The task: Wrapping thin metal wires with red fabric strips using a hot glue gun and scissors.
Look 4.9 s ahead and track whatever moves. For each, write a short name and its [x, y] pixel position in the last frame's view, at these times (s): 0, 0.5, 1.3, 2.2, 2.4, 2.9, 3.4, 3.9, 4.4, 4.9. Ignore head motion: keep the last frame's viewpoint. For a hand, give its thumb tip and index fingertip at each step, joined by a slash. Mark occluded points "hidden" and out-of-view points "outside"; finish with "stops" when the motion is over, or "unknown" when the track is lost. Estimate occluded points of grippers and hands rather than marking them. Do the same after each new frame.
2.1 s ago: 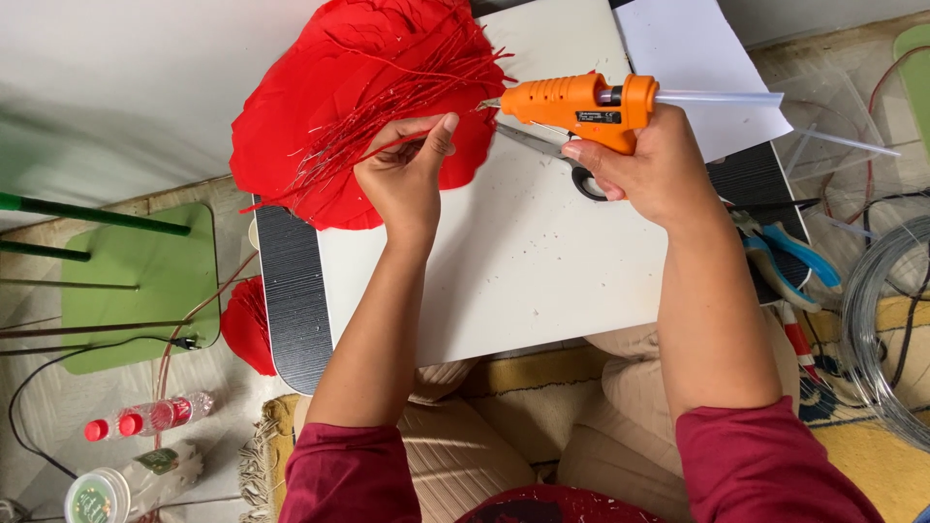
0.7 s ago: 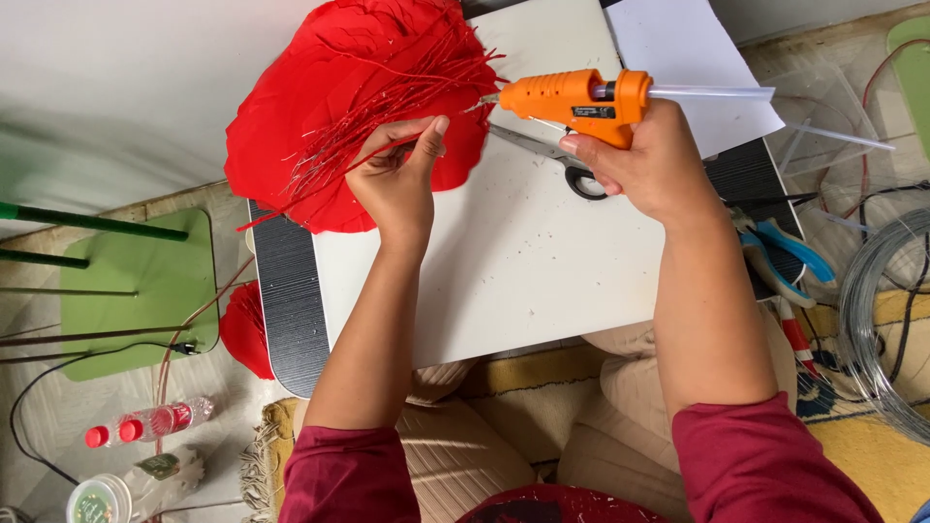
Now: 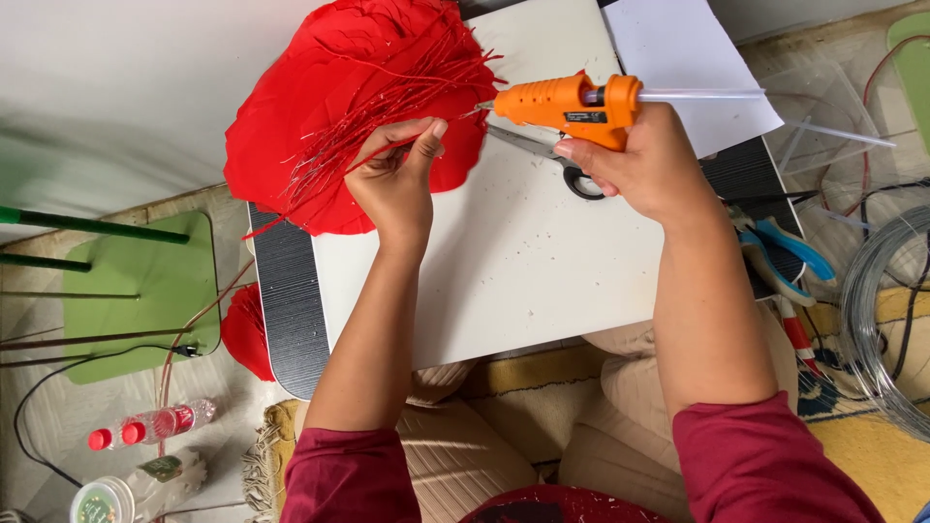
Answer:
orange hot glue gun: [574, 108] [586, 99] [669, 103] [655, 114] stops
red-wrapped thin wire: [375, 155] [373, 155] [368, 140] [352, 139] [330, 137] [303, 136] [327, 129] [340, 133] [359, 130] [378, 157]
red fabric strip: hidden hidden hidden [522, 160] [513, 159] [577, 139] [516, 188] [555, 194] [510, 166] [513, 131]
left hand: [441, 123]/[431, 128] [438, 125]/[430, 127] [412, 116]/[405, 121] [402, 110]/[399, 117] [377, 106]/[377, 112] [330, 102]/[331, 109] [350, 102]/[351, 109] [369, 106]/[369, 114] [392, 108]/[391, 114] [456, 134]/[449, 144]
right hand: [563, 147]/[566, 131] [572, 135]/[582, 118] [678, 136]/[692, 112] [526, 94]/[514, 64] [554, 127]/[530, 113] [579, 118]/[576, 102] [536, 170]/[513, 165] [560, 171]/[535, 168] [515, 174]/[522, 171] [488, 136]/[511, 132]

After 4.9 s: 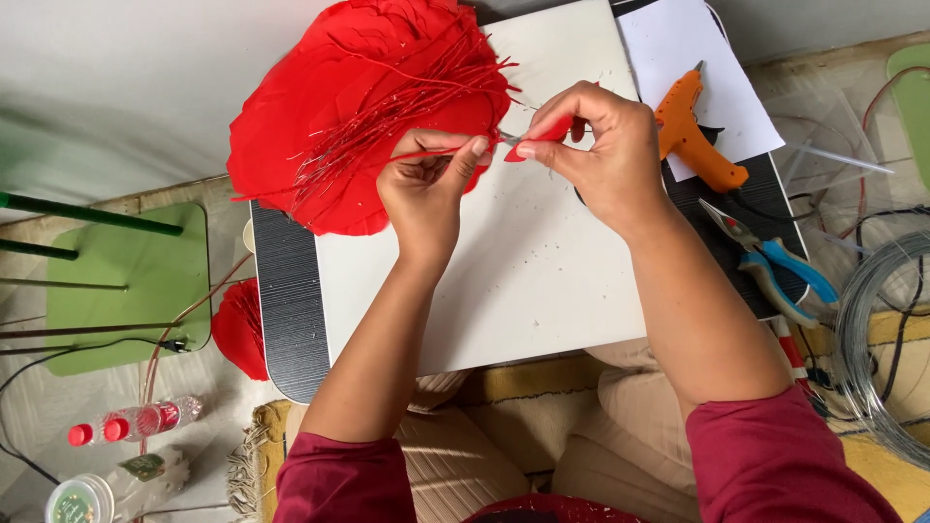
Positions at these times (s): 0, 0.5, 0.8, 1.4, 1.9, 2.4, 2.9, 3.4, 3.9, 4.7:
red-wrapped thin wire: [400, 158] [406, 171] [419, 181] [417, 162] [419, 165] [407, 168] [404, 138] [403, 119] [395, 130] [390, 123]
red fabric strip: [539, 139] [531, 139] [535, 140] [535, 133] [532, 138] [497, 138] [480, 163] [520, 190] [485, 164] [517, 139]
left hand: [481, 140]/[472, 149] [500, 158]/[470, 159] [498, 154]/[469, 162] [491, 150]/[470, 153] [494, 152]/[471, 158] [482, 147]/[462, 151] [481, 146]/[463, 147] [498, 147]/[487, 134] [465, 133]/[466, 147] [472, 139]/[475, 153]
right hand: [513, 144]/[538, 141] [512, 137]/[542, 135] [509, 142]/[534, 139] [516, 131]/[540, 128] [508, 140]/[527, 139] [490, 132]/[499, 147] [491, 153]/[498, 153] [512, 156]/[505, 170] [490, 189]/[488, 136] [503, 135]/[512, 143]

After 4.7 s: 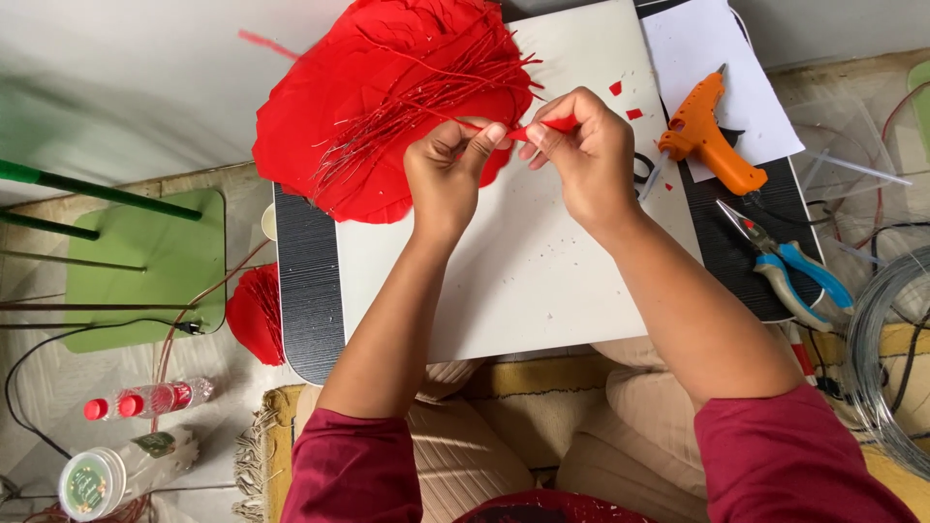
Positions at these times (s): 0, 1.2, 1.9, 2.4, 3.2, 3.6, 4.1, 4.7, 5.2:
orange hot glue gun: [700, 131] [700, 131] [700, 131] [700, 131] [737, 38] [625, 85] [692, 105] [696, 116] [696, 116]
red-wrapped thin wire: [421, 109] [438, 130] [436, 129] [441, 134] [370, 117] [415, 130] [431, 124] [447, 116] [437, 131]
red fabric strip: [543, 129] [549, 140] [533, 161] [531, 158] [465, 111] [518, 149] [534, 178] [526, 201] [536, 179]
left hand: [500, 127]/[502, 142] [504, 131]/[513, 127] [505, 131]/[510, 134] [506, 127]/[511, 126] [420, 96]/[429, 94] [490, 124]/[490, 108] [511, 147]/[516, 132] [524, 155]/[531, 144] [523, 151]/[530, 142]
right hand: [530, 125]/[539, 133] [517, 140]/[537, 133] [523, 134]/[526, 126] [579, 129]/[573, 123] [701, 90]/[750, 61] [576, 134]/[596, 116] [686, 142]/[725, 109] [551, 183]/[544, 193] [560, 172]/[558, 179]

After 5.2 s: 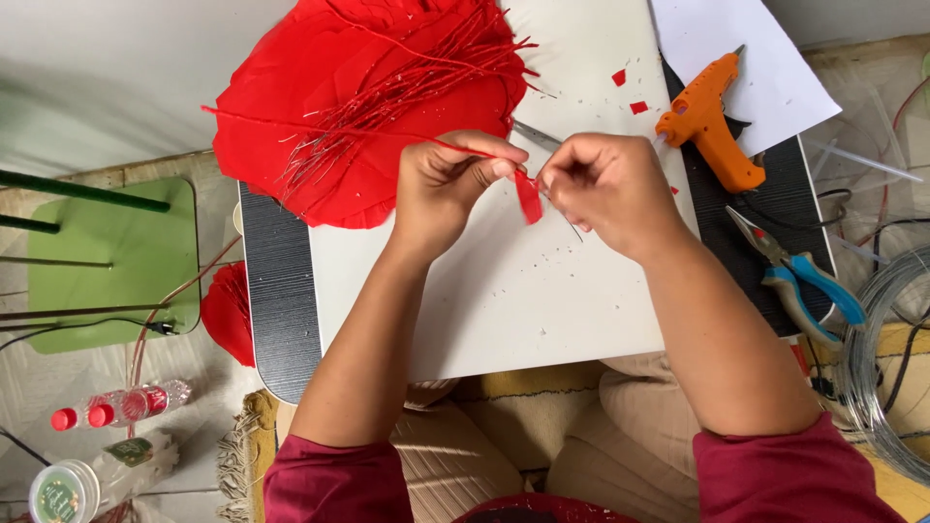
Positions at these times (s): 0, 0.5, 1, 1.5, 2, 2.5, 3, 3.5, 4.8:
orange hot glue gun: [706, 118] [706, 118] [706, 118] [706, 118] [699, 108] [739, 53] [599, 139] [580, 146] [568, 156]
red-wrapped thin wire: [414, 138] [395, 131] [410, 134] [389, 122] [370, 120] [361, 131] [377, 128] [356, 125] [346, 102]
red fabric strip: [527, 196] [516, 179] [530, 187] [493, 148] [469, 136] [459, 107] [489, 125] [480, 138] [496, 153]
left hand: [514, 163]/[521, 153] [490, 143]/[497, 133] [504, 154]/[511, 143] [457, 118]/[468, 130] [428, 108]/[440, 127] [413, 102]/[418, 81] [440, 108]/[452, 107] [437, 110]/[446, 128] [448, 116]/[453, 141]
right hand: [555, 183]/[553, 192] [570, 169]/[573, 158] [556, 188]/[550, 183] [620, 309]/[577, 292] [695, 162]/[737, 116] [707, 99]/[712, 62] [577, 175]/[564, 167] [551, 178]/[582, 188] [539, 184]/[564, 184]

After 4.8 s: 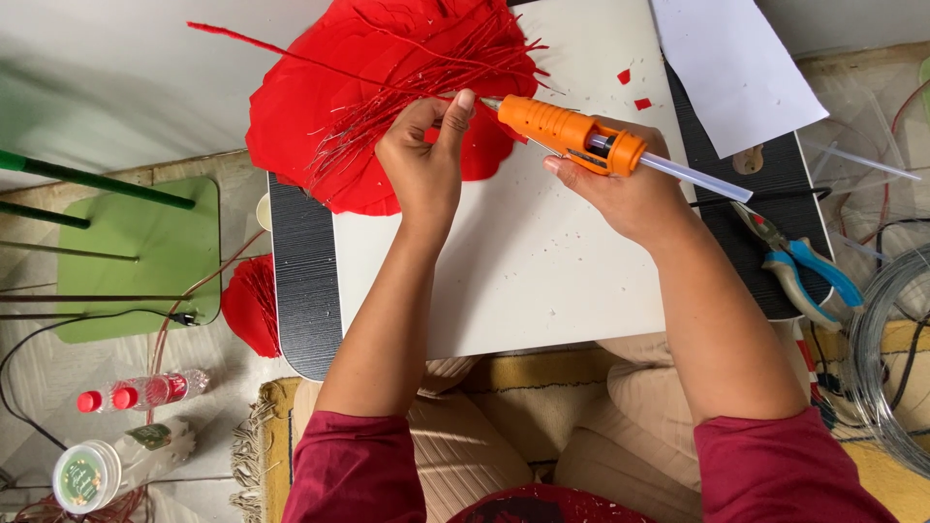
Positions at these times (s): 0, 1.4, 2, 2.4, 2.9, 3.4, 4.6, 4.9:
orange hot glue gun: [575, 137] [584, 129] [584, 129] [589, 126] [578, 133] [591, 125] [571, 137] [573, 138]
red fabric strip: [510, 131] [498, 118] stops
right hand: [549, 162]/[572, 162] [557, 156]/[595, 166] [557, 157]/[596, 165] [561, 154]/[594, 161] [557, 157]/[586, 163] [563, 151]/[583, 146] [556, 159]/[591, 163] [557, 161]/[592, 162]

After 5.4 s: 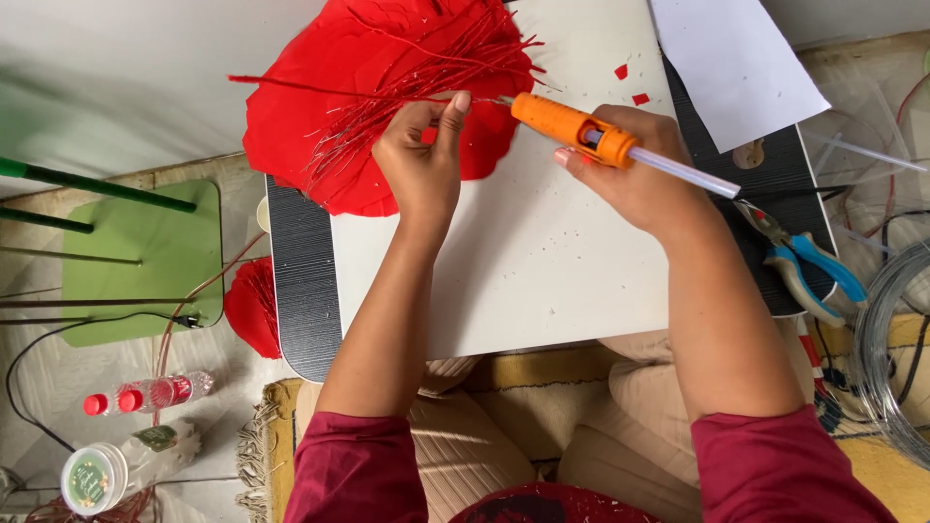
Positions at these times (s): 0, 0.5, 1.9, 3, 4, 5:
orange hot glue gun: [577, 131] [688, 71] [724, 105] stops
red-wrapped thin wire: [400, 97] [360, 87] [420, 129] [436, 111] [440, 100] [429, 115]
red fabric strip: [494, 121] [478, 111] [543, 117] [547, 128] [525, 143] [529, 128]
left hand: [463, 95]/[462, 122] [438, 86]/[448, 110] [507, 115]/[513, 121] [506, 113]/[523, 116] [508, 120]/[522, 125] [500, 118]/[503, 124]
right hand: [560, 155]/[586, 158] [662, 112]/[702, 96] [568, 107]/[575, 112] [567, 116]/[576, 116] [531, 141]/[541, 148] [556, 122]/[566, 135]

